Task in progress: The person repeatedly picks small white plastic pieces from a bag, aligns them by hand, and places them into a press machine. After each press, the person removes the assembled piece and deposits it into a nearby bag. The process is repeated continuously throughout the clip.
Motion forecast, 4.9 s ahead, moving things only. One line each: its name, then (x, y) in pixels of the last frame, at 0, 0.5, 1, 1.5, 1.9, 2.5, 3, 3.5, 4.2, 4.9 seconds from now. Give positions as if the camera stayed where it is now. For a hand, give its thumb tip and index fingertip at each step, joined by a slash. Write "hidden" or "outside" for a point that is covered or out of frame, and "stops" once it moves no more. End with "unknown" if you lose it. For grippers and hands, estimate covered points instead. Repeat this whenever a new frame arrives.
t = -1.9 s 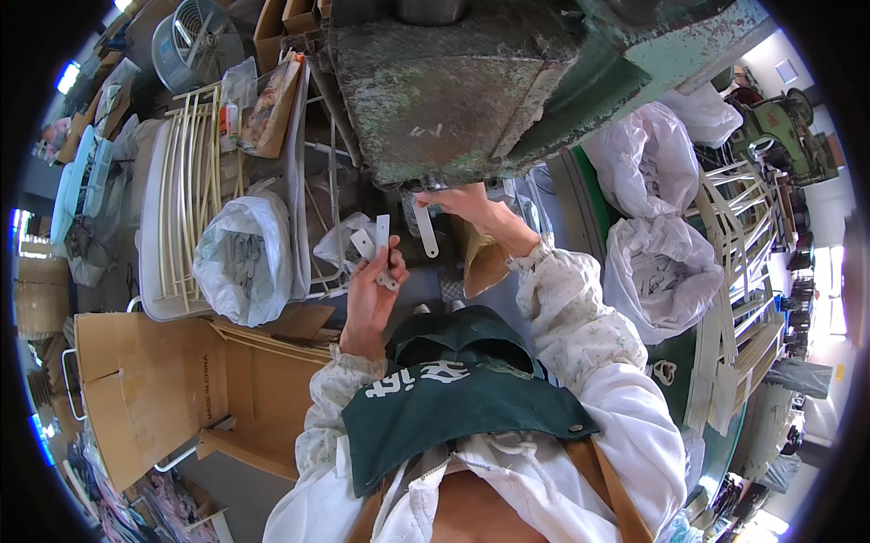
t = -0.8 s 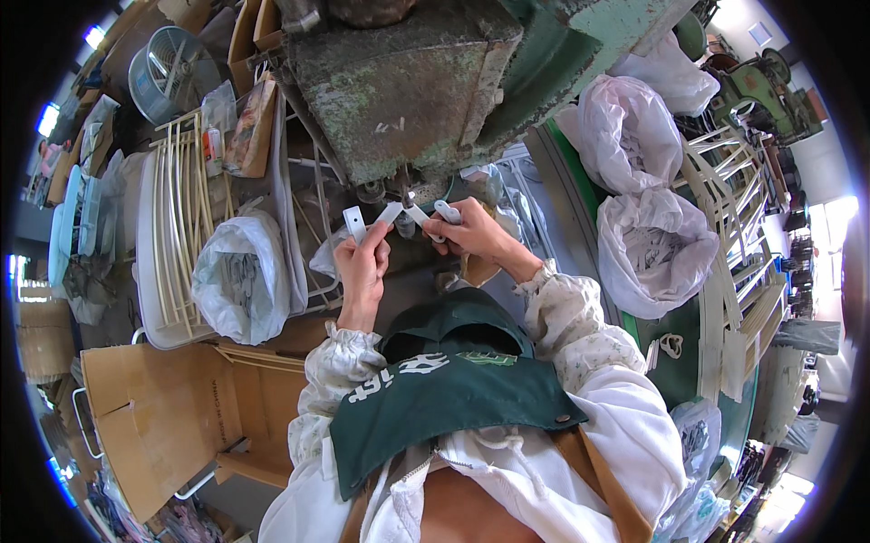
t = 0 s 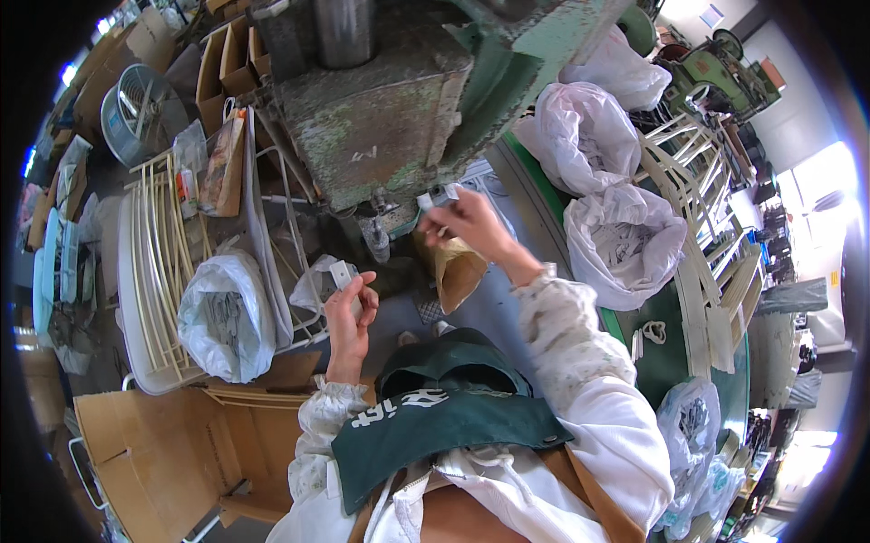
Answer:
white square-ended strip: (345, 282) (347, 255) (351, 238) (342, 238) (355, 236) (342, 241) (348, 246) (344, 278) (358, 255) (373, 229)
white rounded strip: hidden hidden hidden hidden hidden hidden (439, 199) (446, 229) (431, 229) (415, 230)
left hand: (355, 279)/(373, 278) (368, 251)/(378, 248) (376, 229)/(377, 234) (371, 232)/(371, 237) (372, 228)/(374, 229) (376, 228)/(368, 224) (383, 240)/(377, 235) (369, 254)/(368, 248) (369, 252)/(376, 249) (374, 231)/(385, 247)
right hand: (440, 207)/(436, 206) (387, 220)/(398, 233) (419, 199)/(411, 198) (405, 205)/(398, 196) (397, 199)/(386, 190) (396, 212)/(387, 197) (401, 216)/(395, 208) (420, 230)/(414, 227) (382, 217)/(390, 216) (396, 242)/(402, 256)

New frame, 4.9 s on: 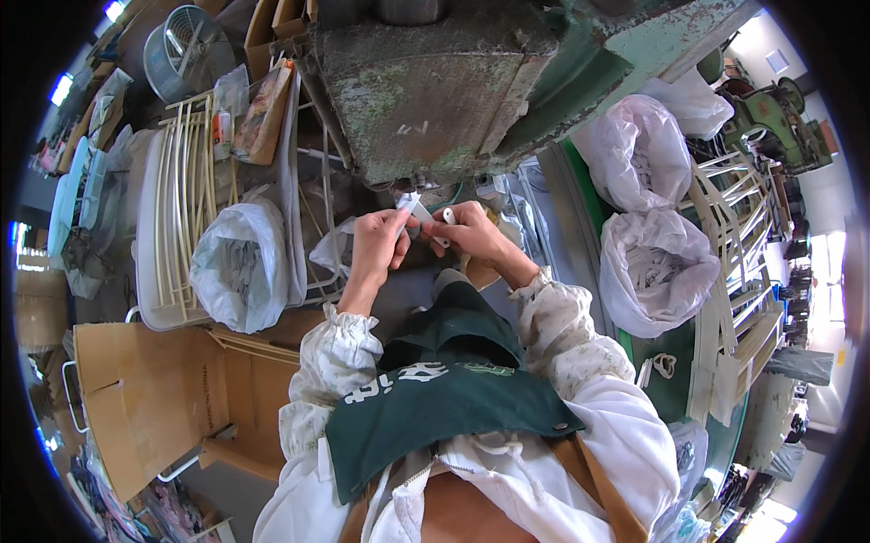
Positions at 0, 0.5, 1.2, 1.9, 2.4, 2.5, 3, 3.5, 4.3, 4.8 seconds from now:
white square-ended strip: (405, 208) (393, 224) hidden hidden hidden hidden hidden hidden hidden hidden
white rounded strip: (449, 217) (455, 226) (573, 182) (438, 220) (444, 224) (444, 224) (444, 224) (444, 224) (444, 224) (430, 226)
bunch of white square-ended strips: hidden hidden hidden hidden hidden hidden hidden hidden (226, 263) (341, 253)
left hand: (405, 210)/(414, 228) (391, 226)/(400, 239) (421, 249)/(434, 248) (301, 260)/(301, 255) (268, 265)/(252, 271) (267, 265)/(250, 273) (259, 254)/(247, 263) (241, 268)/(240, 276) (233, 254)/(242, 259) (346, 260)/(359, 270)
right hand: (426, 226)/(430, 241) (429, 231)/(429, 244) (563, 177)/(563, 157) (456, 196)/(453, 201) (446, 197)/(453, 189) (441, 200)/(447, 192) (442, 203)/(448, 197) (444, 201)/(450, 197) (449, 194)/(456, 193) (426, 199)/(427, 206)

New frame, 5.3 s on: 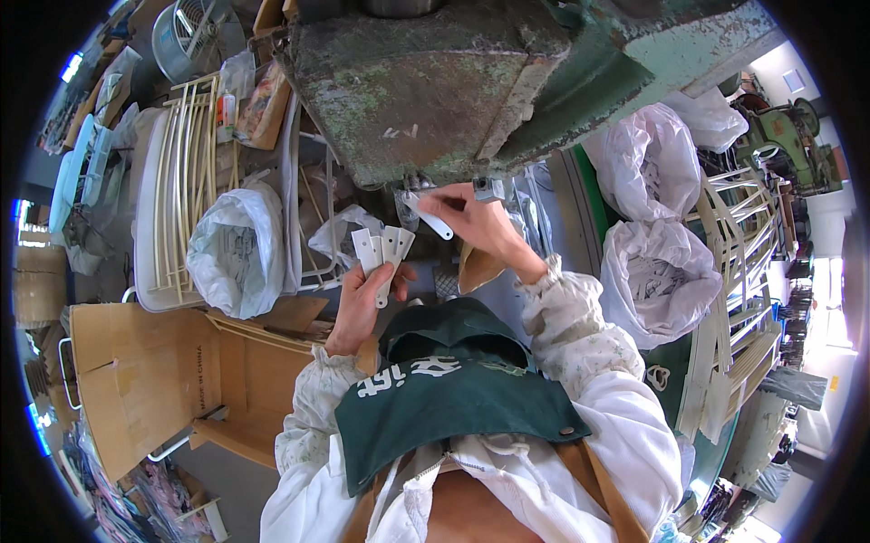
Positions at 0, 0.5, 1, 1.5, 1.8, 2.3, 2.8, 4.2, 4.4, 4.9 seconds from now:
bunch of white square-ended strips: (379, 254) (391, 269) (355, 257) (378, 259) (355, 216) (359, 213) (352, 208) (414, 268) (427, 264) (432, 277)
white square-ended strip: hidden hidden (387, 248) (416, 255) (396, 215) (400, 210) (396, 204) hidden hidden hidden
left hand: (388, 263)/(405, 262) (408, 275)/(421, 272) (391, 256)/(405, 255) (408, 260)/(409, 268) (391, 219)/(390, 235) (394, 218)/(384, 226) (383, 218)/(375, 225) (430, 270)/(422, 287) (442, 268)/(433, 283) (450, 281)/(439, 296)
right hand: (424, 211)/(427, 193) (419, 256)/(425, 254) (429, 220)/(434, 205) (421, 229)/(425, 224) (431, 213)/(438, 219) (434, 222)/(437, 240) (432, 217)/(436, 237) (676, 259)/(677, 254) (658, 281)/(661, 282) (665, 260)/(668, 266)

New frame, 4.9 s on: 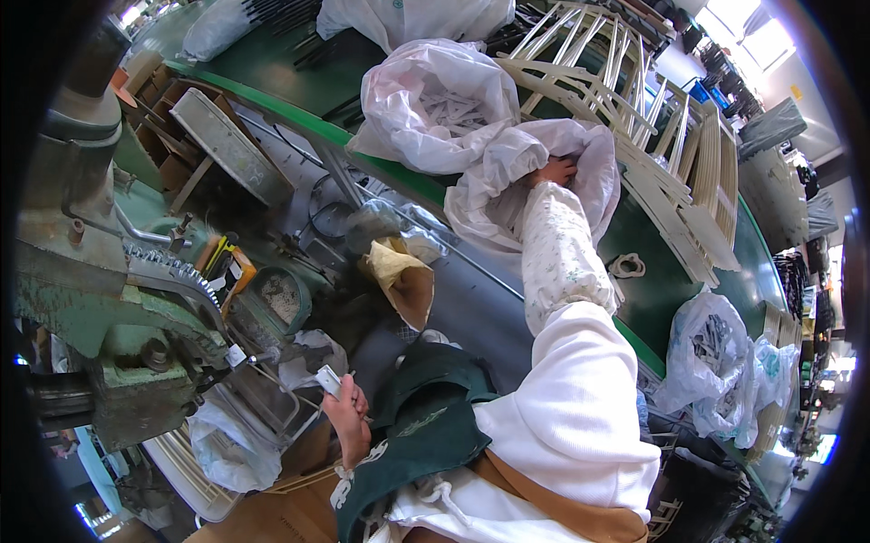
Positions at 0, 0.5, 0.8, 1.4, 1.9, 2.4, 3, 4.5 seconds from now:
bunch of white square-ended strips: (330, 381) (339, 368) (343, 367) (344, 365) (354, 366) (319, 393) (254, 383) (282, 391)
bunch of white rounded strips: hidden hidden hidden (533, 196) (547, 185) (379, 336) (291, 307) (299, 297)
left hand: (346, 373)/(348, 390) (357, 363)/(355, 379) (360, 364)/(359, 375) (363, 362)/(361, 372) (384, 356)/(371, 373) (340, 377)/(342, 380) (263, 359)/(269, 361) (270, 392)/(285, 383)
right hand: (552, 159)/(561, 160) (528, 213)/(529, 184) (522, 240)/(500, 200) (524, 202)/(523, 191) (528, 186)/(523, 190) (371, 338)/(361, 337) (282, 329)/(285, 322) (268, 342)/(273, 336)

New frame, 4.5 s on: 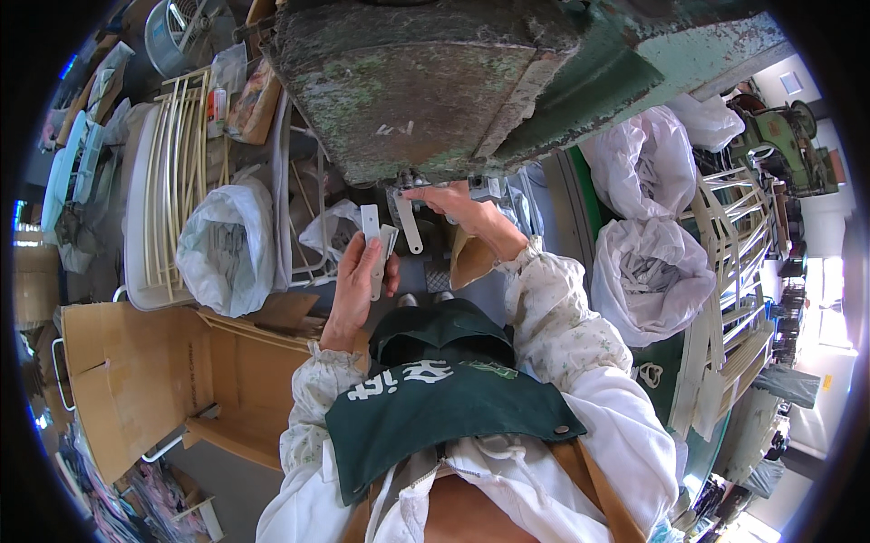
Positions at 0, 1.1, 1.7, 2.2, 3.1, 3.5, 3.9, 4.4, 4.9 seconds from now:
bunch of white square-ended strips: (385, 248) (378, 240) (368, 244) (390, 317) (373, 271) (377, 270) (371, 277) (374, 284) (368, 255)
bunch of white rounded strips: (483, 189) (444, 214) (450, 216) (671, 194) (433, 215) (481, 183) (481, 184) (481, 184) (474, 188)
white rounded strip: (408, 221) (417, 208) (419, 210) (667, 174) hidden hidden hidden hidden hidden
white square-ended strip: (371, 236) (387, 205) (383, 210) (659, 155) hidden hidden hidden hidden hidden
white square-ended strip: hidden hidden hidden hidden hidden (375, 240) (368, 234) (381, 226) (381, 213)
left hand: (374, 239)/(391, 244) (380, 215)/(388, 239) (376, 216)/(381, 242) (390, 292)/(412, 294) (367, 252)/(391, 242) (369, 247)/(387, 243) (362, 248)/(373, 253) (370, 234)/(380, 242) (372, 221)/(379, 235)
right hand: (413, 196)/(418, 195) (418, 224)/(418, 235) (425, 220)/(422, 235) (648, 178)/(640, 185) (417, 202)/(417, 201) (436, 186)/(445, 168) (420, 183)/(423, 166) (423, 188)/(424, 172) (415, 201)/(421, 192)

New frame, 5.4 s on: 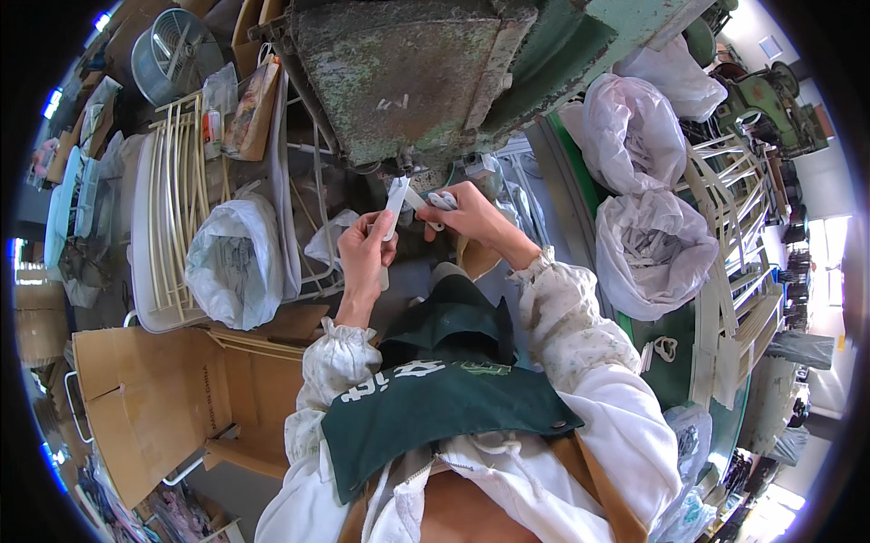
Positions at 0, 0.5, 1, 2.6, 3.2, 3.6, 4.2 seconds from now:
bunch of white square-ended strips: (382, 266) (374, 266) (413, 325) (385, 282) (395, 271) (386, 269) (389, 233)
bunch of white rounded strips: (443, 201) (449, 199) (659, 165) hidden (452, 188) (468, 177) (448, 175)
white rounded strip: (419, 205) (421, 201) (652, 151) hidden hidden hidden hidden
white square-ended strip: (394, 205) (388, 209) (653, 136) hidden hidden hidden hidden
white square-ended strip: hidden hidden hidden (378, 247) (380, 236) (379, 226) (388, 201)
left hand: (387, 211)/(391, 222) (384, 213)/(383, 224) (405, 322)/(418, 304) (375, 251)/(395, 244) (380, 242)/(391, 232) (379, 231)/(394, 230) (387, 213)/(397, 222)
right hand: (421, 213)/(427, 223) (425, 210)/(428, 222) (630, 153)/(632, 157) (417, 177)/(415, 172) (426, 182)/(426, 175) (408, 184)/(407, 178) (417, 190)/(423, 181)

